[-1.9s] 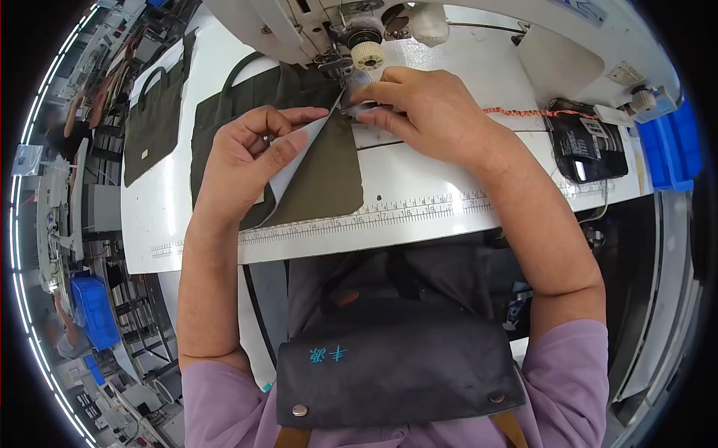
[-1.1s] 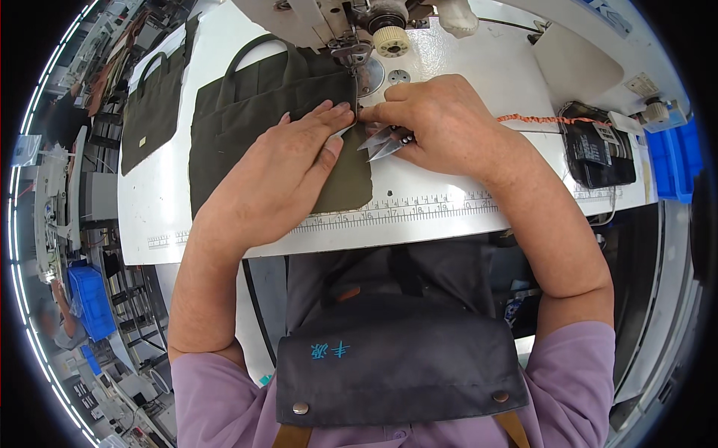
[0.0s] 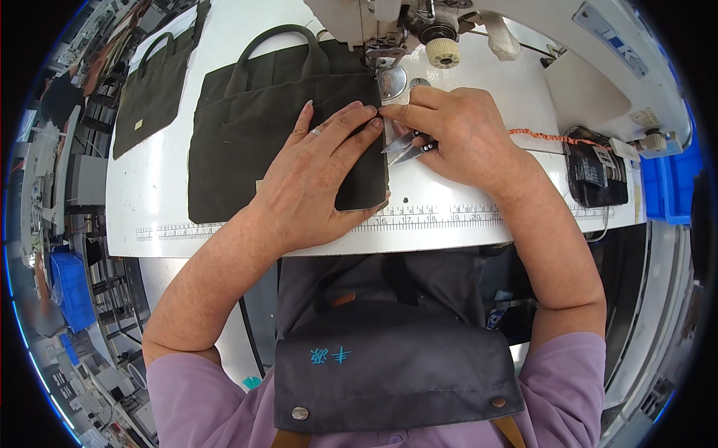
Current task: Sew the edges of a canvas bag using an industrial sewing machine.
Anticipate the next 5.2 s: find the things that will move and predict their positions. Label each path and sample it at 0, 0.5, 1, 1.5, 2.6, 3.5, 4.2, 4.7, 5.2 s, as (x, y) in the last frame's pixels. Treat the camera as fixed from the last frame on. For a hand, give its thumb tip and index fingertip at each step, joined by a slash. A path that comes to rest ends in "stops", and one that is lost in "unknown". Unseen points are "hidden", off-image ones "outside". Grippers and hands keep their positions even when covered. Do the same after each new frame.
dark olive canvas tote bag: (289, 130) (284, 117) (280, 106) (287, 101) stops
metal thread snips on an orange cord: (411, 144) (412, 130) (410, 120) (436, 107) (425, 166) (425, 156) stops
left hand: (368, 193)/(377, 123) (369, 179)/(375, 107) (366, 159)/(374, 92) (367, 152)/(377, 86) (348, 163)/(362, 152) (350, 159)/(359, 153) (347, 166)/(362, 153) (344, 158)/(358, 149) (352, 163)/(359, 149)
right hand: (415, 138)/(395, 118) (413, 128)/(391, 101) (422, 124)/(386, 82) (425, 102)/(408, 80) (416, 170)/(399, 154) (410, 163)/(390, 142) (406, 160)/(390, 143) (410, 158)/(391, 140) (404, 159)/(388, 139)

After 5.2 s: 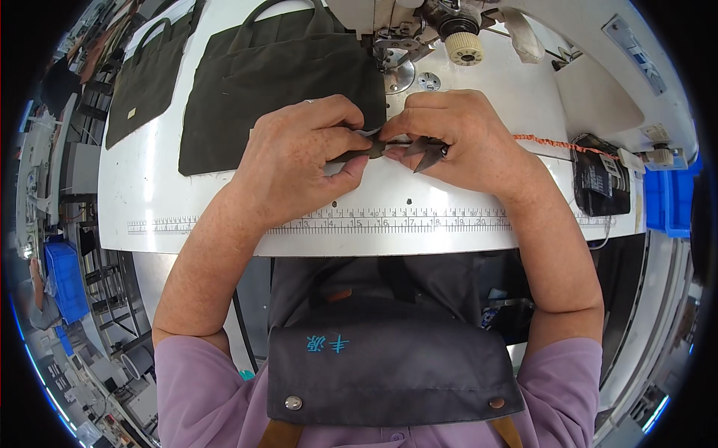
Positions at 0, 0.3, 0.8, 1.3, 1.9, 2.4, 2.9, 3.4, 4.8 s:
metal thread snips on an orange cord: (426, 150) (426, 150) (420, 172) (426, 161) (430, 161) (429, 183) (425, 169) (380, 152) (391, 155)
left hand: (353, 158)/(361, 144) (350, 154)/(360, 141) (356, 164)/(359, 159) (357, 170)/(362, 159) (359, 162)/(360, 154) (359, 148)/(368, 133) (358, 137)/(366, 117) (338, 123)/(348, 114) (340, 128)/(349, 134)
right hand: (408, 156)/(392, 134) (406, 158)/(391, 134) (401, 154)/(391, 146) (407, 161)/(392, 143) (407, 158)/(393, 140) (410, 146)/(401, 135) (406, 132)/(401, 121) (385, 124)/(389, 114) (387, 136)/(387, 127)

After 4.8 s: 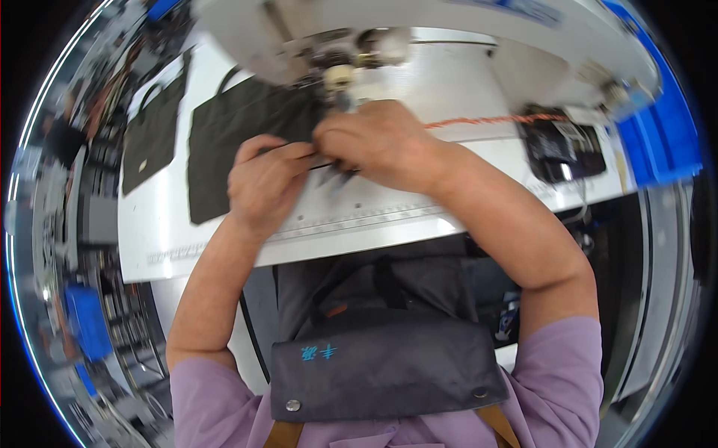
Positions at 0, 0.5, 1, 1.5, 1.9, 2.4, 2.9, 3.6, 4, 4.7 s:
dark olive canvas tote bag: (249, 134) (245, 143) (248, 140) (251, 139) (255, 141) (253, 139) (249, 114) (244, 108) (244, 108) (237, 146)
metal thread snips on an orange cord: (340, 172) (343, 164) (343, 175) (349, 176) (351, 176) (353, 170) (351, 137) (356, 124) stops
left hand: (299, 160)/(302, 163) (304, 160)/(302, 167) (310, 186)/(324, 172) (301, 181)/(326, 159) (296, 184)/(319, 158) (307, 186)/(335, 171) (297, 141)/(327, 129) (287, 122)/(323, 109) (288, 119)/(321, 106) (292, 133)/(316, 113)
right hand: (336, 158)/(330, 151) (342, 152)/(331, 144) (362, 168)/(340, 162) (369, 180)/(346, 168) (371, 182)/(351, 169) (372, 176)/(352, 164) (367, 144)/(341, 123) (379, 131)/(349, 108) (378, 131)/(350, 108) (367, 130)/(348, 107)

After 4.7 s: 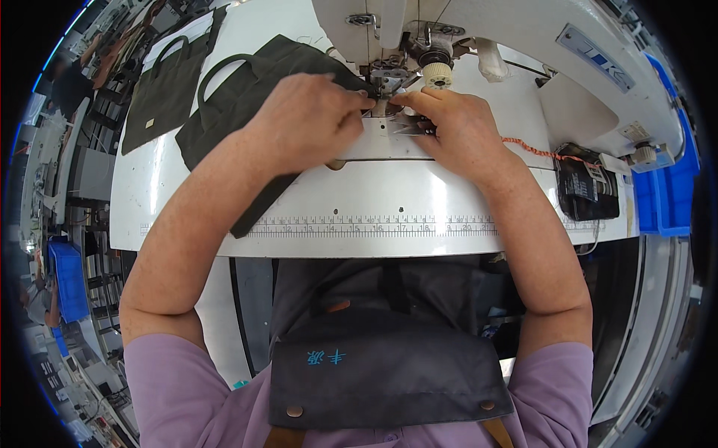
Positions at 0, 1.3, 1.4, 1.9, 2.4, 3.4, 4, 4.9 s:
dark olive canvas tote bag: (267, 118) (296, 188) (297, 193) (300, 195) (303, 191) (303, 192) (302, 190) (298, 121)
metal thread snips on an orange cord: (415, 125) (452, 76) (450, 86) (472, 87) stops
left hand: (332, 116)/(360, 100) (377, 124)/(378, 94) (376, 139)/(376, 101) (349, 282)/(358, 247) (349, 274)/(365, 258) (349, 270)/(365, 252) (369, 229)/(386, 171) (368, 125)/(367, 94)
right hand: (412, 131)/(398, 102) (444, 92)/(452, 65) (443, 106)/(446, 82) (379, 283)/(378, 263) (361, 275)/(374, 288) (388, 270)/(379, 253) (398, 275)/(395, 268) (392, 176)/(402, 171)

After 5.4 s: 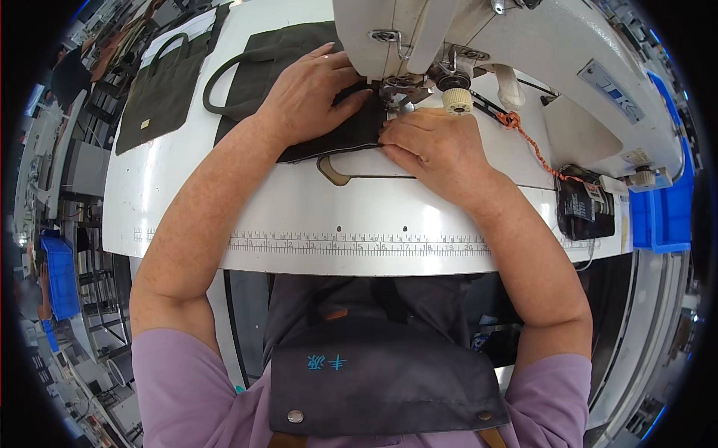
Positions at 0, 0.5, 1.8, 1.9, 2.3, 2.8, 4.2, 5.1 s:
dark olive canvas tote bag: (298, 94) (302, 92) (299, 77) (298, 77) (295, 83) (286, 89) (275, 160) (299, 189)
left hand: (363, 99)/(366, 81) (333, 154)/(373, 140) (338, 114)/(378, 103) (335, 116)/(378, 103) (329, 128)/(378, 119) (336, 128)/(377, 109) (353, 147)/(380, 116) (379, 157)/(378, 112)
right hand: (387, 148)/(391, 142) (392, 152)/(397, 144) (408, 132)/(403, 120) (407, 132)/(401, 119) (411, 133)/(401, 121) (412, 131)/(406, 119) (412, 127)/(403, 116) (410, 130)/(398, 118)

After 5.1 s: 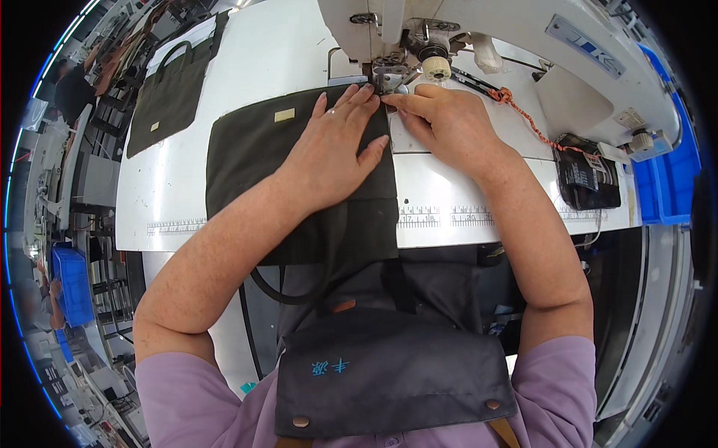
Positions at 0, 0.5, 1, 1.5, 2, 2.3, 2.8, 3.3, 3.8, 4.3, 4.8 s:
dark olive canvas tote bag: (303, 177) (307, 159) (298, 144) (297, 114) (301, 112) (301, 111) (301, 112) (301, 110) (302, 110) (298, 111) (292, 86)
left hand: (378, 142)/(373, 100) (368, 160)/(372, 121) (365, 179)/(375, 144) (363, 127)/(372, 104) (351, 125)/(363, 112) (358, 127)/(366, 112) (359, 121)/(362, 118) (360, 120)/(367, 107) (355, 137)/(367, 114) (370, 140)/(370, 115) (363, 98)/(363, 92)
right hand: (404, 114)/(392, 104) (410, 124)/(397, 114) (411, 131)/(393, 125) (410, 124)/(391, 110) (407, 140)/(396, 134) (404, 142)/(392, 132) (403, 134)/(393, 125) (405, 134)/(398, 124) (408, 128)/(403, 118) (409, 133)/(397, 119) (404, 119)/(398, 103)

